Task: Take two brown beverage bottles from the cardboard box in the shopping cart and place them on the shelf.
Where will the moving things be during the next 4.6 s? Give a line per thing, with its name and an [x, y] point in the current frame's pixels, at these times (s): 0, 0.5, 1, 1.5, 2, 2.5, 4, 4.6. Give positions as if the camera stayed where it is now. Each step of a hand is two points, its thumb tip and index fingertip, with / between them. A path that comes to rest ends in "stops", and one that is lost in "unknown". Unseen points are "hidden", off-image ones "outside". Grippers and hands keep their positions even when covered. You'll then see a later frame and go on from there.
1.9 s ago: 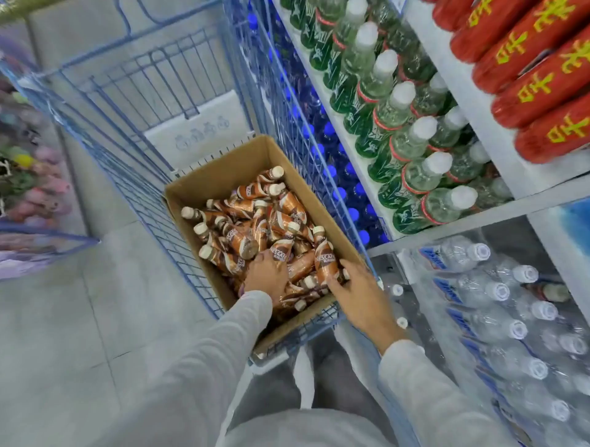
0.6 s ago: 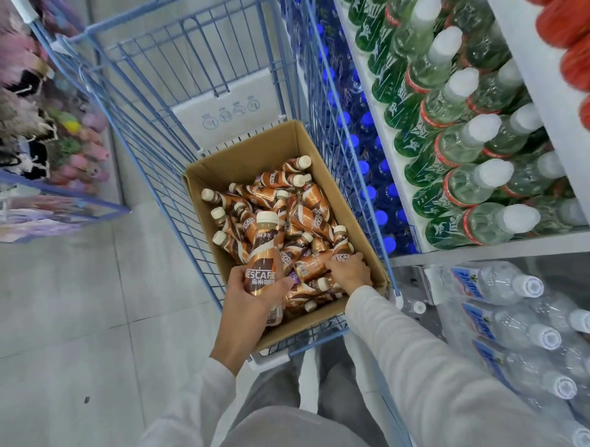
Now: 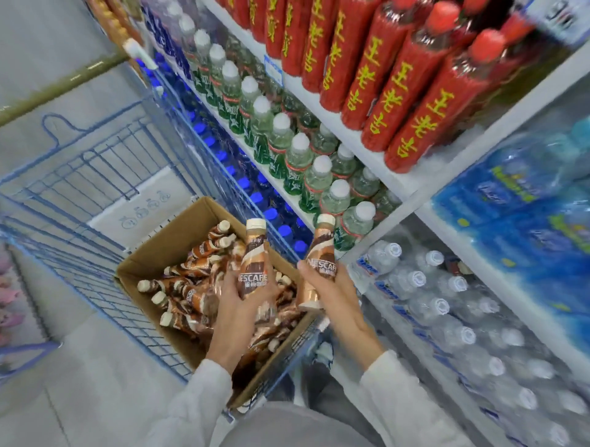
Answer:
brown Nescafe bottle: [255, 269] [454, 198] outside outside outside outside outside outside
brown Nescafe bottle: [318, 263] [530, 225] outside outside outside outside outside outside
left hand: [283, 285]/[264, 267] [482, 246]/[450, 198] outside outside outside outside outside outside
right hand: [305, 261]/[320, 254] [522, 231]/[542, 218] outside outside outside outside outside outside

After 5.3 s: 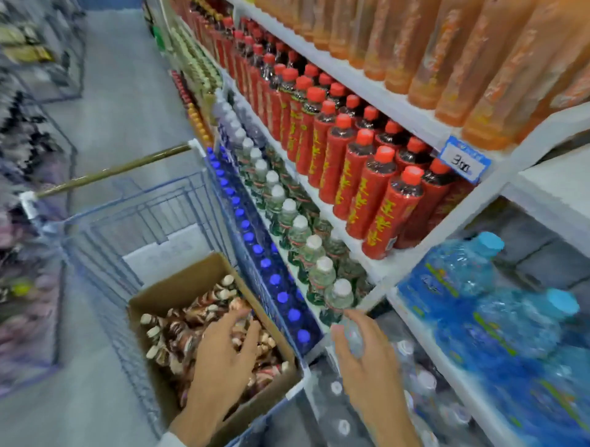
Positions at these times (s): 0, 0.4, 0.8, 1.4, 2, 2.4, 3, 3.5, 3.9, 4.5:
brown Nescafe bottle: hidden hidden [181, 326] [182, 327] [158, 365] [187, 327] [322, 296] [573, 328] outside outside
brown Nescafe bottle: hidden [227, 318] [227, 318] [227, 318] [225, 319] [238, 328] [369, 318] outside outside outside
left hand: [256, 323]/[253, 314] [182, 367]/[180, 366] [183, 318]/[177, 333] [184, 315]/[191, 330] [159, 371]/[158, 366] [193, 337]/[187, 324] [320, 333]/[322, 295] outside/[568, 305] outside outside
right hand: [334, 326]/[339, 308] [259, 371]/[267, 361] [245, 380]/[252, 374] [231, 328]/[235, 333] [226, 310]/[235, 320] [227, 322]/[239, 323] [354, 318]/[370, 305] outside outside outside

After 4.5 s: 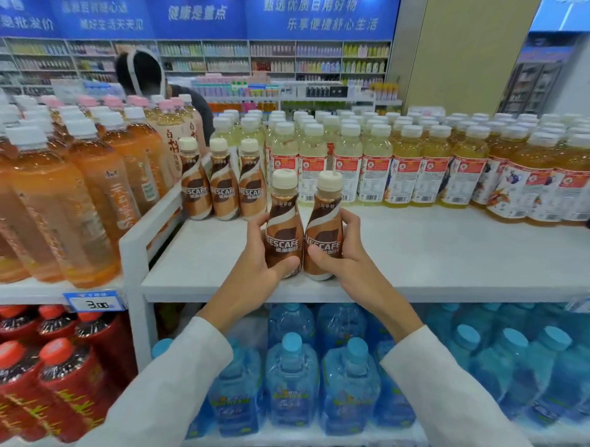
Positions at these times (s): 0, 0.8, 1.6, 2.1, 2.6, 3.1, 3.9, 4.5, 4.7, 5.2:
brown Nescafe bottle: [284, 224] [282, 224] [280, 194] [280, 182] [280, 181] stops
brown Nescafe bottle: [324, 226] [322, 225] [314, 197] [309, 185] [310, 183] stops
left hand: [298, 261]/[278, 216] [296, 264]/[272, 229] [296, 223]/[272, 210] [288, 207]/[269, 207] [290, 206]/[270, 206] [290, 205]/[268, 204] [293, 210]/[270, 208] [231, 320]/[210, 300] [145, 421]/[124, 401] outside
right hand: [310, 252]/[327, 212] [313, 262]/[331, 227] [301, 227]/[322, 214] [299, 213]/[319, 200] [299, 211]/[319, 198] [299, 210]/[319, 197] [300, 217]/[316, 202] [263, 314]/[266, 274] [192, 396]/[198, 349] outside

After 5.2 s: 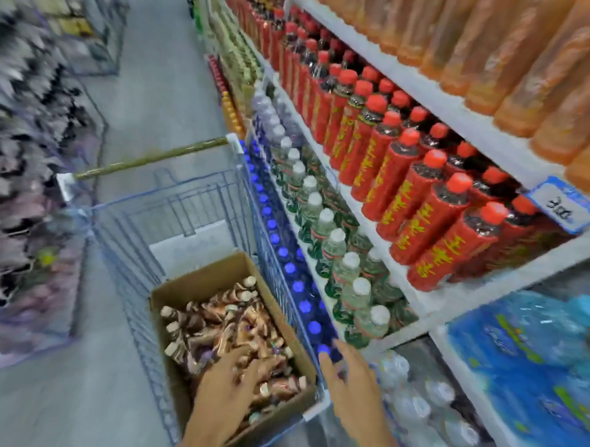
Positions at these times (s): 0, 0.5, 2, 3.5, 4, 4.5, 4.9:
brown Nescafe bottle: hidden hidden [198, 345] outside outside outside outside
brown Nescafe bottle: [270, 365] [270, 365] [257, 346] hidden outside outside outside
left hand: [257, 362]/[251, 352] [213, 352]/[212, 357] [207, 351]/[203, 337] outside outside outside outside
right hand: [317, 359]/[324, 344] [277, 379]/[284, 376] [245, 344]/[258, 346] unknown

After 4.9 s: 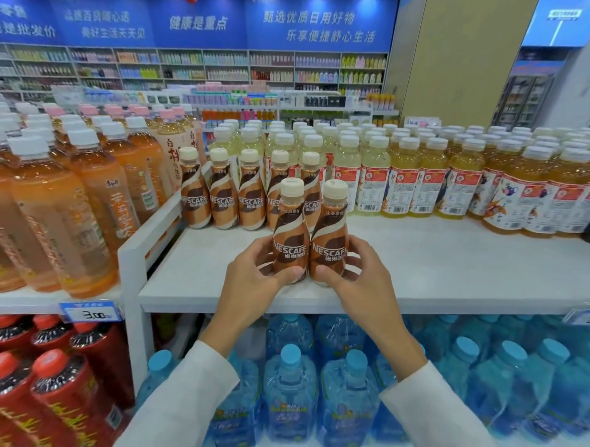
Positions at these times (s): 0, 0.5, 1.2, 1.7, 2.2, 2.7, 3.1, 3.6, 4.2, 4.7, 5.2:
brown Nescafe bottle: [290, 231] [291, 231] [291, 231] [238, 224] [186, 203] [181, 198] [180, 197] [179, 198] [184, 203] stops
brown Nescafe bottle: [329, 233] [330, 233] [330, 233] [274, 225] [216, 204] [211, 199] [210, 198] [210, 198] [214, 200] stops
left hand: [302, 269]/[280, 234] [307, 269]/[282, 236] [311, 268]/[280, 238] [251, 252]/[225, 231] [205, 230]/[184, 225] [198, 225]/[187, 229] [194, 225]/[182, 228] [194, 224]/[181, 228] [192, 256]/[171, 243] outside outside
right hand: [317, 266]/[337, 236] [321, 266]/[337, 234] [314, 270]/[341, 236] [261, 254]/[283, 230] [214, 233]/[234, 218] [207, 228]/[229, 212] [207, 227]/[229, 210] [206, 226]/[230, 209] [231, 256]/[242, 239] outside/[143, 425] outside

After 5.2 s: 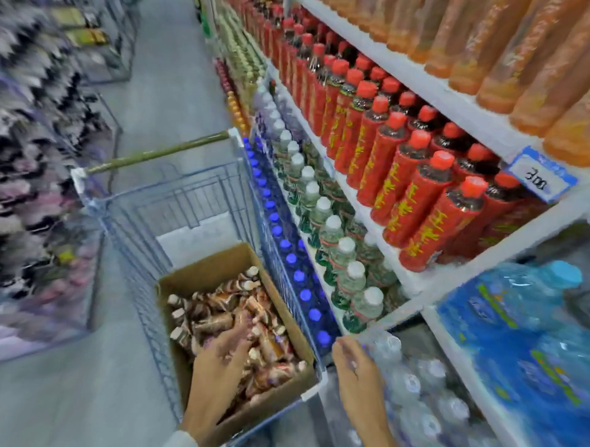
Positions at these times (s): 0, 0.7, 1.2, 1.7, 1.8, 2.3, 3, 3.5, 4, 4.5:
brown Nescafe bottle: [188, 341] [188, 341] [190, 340] [167, 360] [169, 362] [216, 319] [540, 318] outside outside outside
brown Nescafe bottle: hidden [232, 367] [232, 367] [235, 374] [241, 370] [269, 335] outside outside outside outside
left hand: [248, 340]/[250, 330] [207, 334]/[196, 354] [207, 332]/[196, 353] [177, 362]/[174, 361] [177, 366]/[175, 361] [231, 329]/[227, 322] [549, 370]/[532, 332] outside outside outside
right hand: [332, 347]/[328, 344] [279, 355]/[277, 354] [270, 354]/[269, 353] [221, 368]/[236, 383] [221, 369]/[239, 384] [261, 326]/[279, 331] [568, 389]/outside outside outside outside

